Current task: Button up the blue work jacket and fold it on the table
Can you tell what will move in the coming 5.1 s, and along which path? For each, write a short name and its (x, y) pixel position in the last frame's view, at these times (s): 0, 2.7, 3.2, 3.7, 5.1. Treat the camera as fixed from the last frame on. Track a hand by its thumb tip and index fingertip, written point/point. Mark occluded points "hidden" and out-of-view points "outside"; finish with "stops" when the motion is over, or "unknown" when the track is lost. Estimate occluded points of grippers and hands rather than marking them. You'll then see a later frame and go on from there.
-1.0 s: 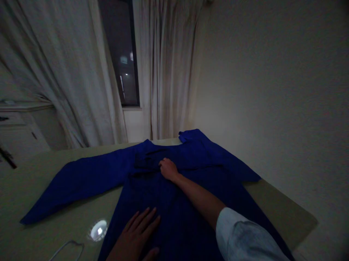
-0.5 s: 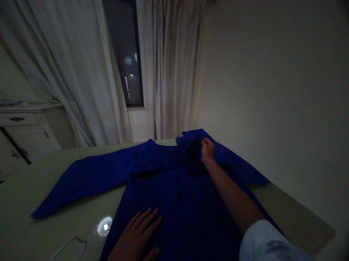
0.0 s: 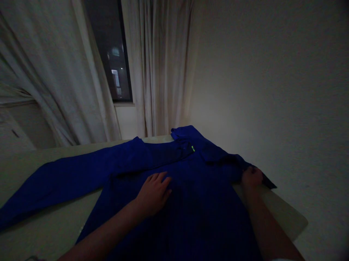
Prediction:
blue work jacket with reflective stripes: (177, 199) (167, 204) (165, 199) (162, 197) (168, 191)
right hand: (250, 165)/(249, 164) (169, 138)/(172, 134) (166, 159)/(164, 151) (159, 152)/(161, 151) (168, 148)/(168, 150)

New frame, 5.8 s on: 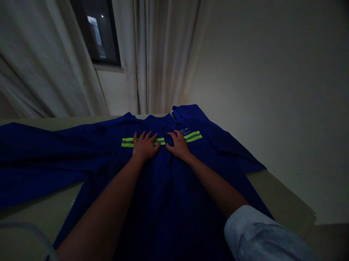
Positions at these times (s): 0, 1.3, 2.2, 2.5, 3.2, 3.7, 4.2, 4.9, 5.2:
left hand: (160, 141)/(157, 133) (160, 141)/(156, 134) (160, 141)/(156, 134) (160, 141)/(156, 134) (161, 145)/(165, 138) stops
right hand: (167, 141)/(168, 133) (166, 142)/(166, 139) (165, 141)/(167, 140) (167, 139)/(168, 138) (167, 138)/(167, 139) (167, 138)/(167, 139) (166, 139)/(166, 141) stops

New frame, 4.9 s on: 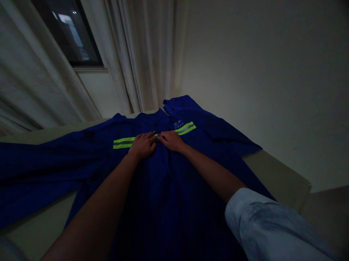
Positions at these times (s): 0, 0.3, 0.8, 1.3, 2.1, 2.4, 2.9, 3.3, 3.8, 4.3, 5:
blue work jacket with reflective stripes: (166, 175) (166, 175) (165, 175) (167, 182) (187, 233) (199, 252) outside outside outside outside outside
left hand: (155, 142)/(158, 137) (156, 142)/(158, 137) (156, 142)/(160, 135) (156, 142)/(160, 135) outside outside outside unknown
right hand: (157, 138)/(160, 139) (157, 138)/(160, 140) (167, 168)/(172, 164) outside outside outside outside outside outside outside outside

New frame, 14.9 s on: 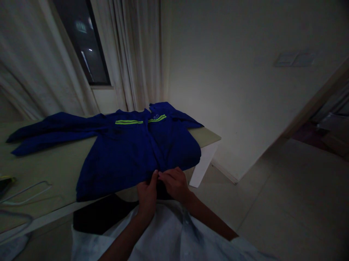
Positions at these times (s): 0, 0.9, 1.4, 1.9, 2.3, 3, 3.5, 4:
right hand: (161, 177)/(156, 175) (160, 178)/(159, 180) (166, 171)/(165, 172) (162, 179)/(161, 177) (161, 180)/(160, 179) stops

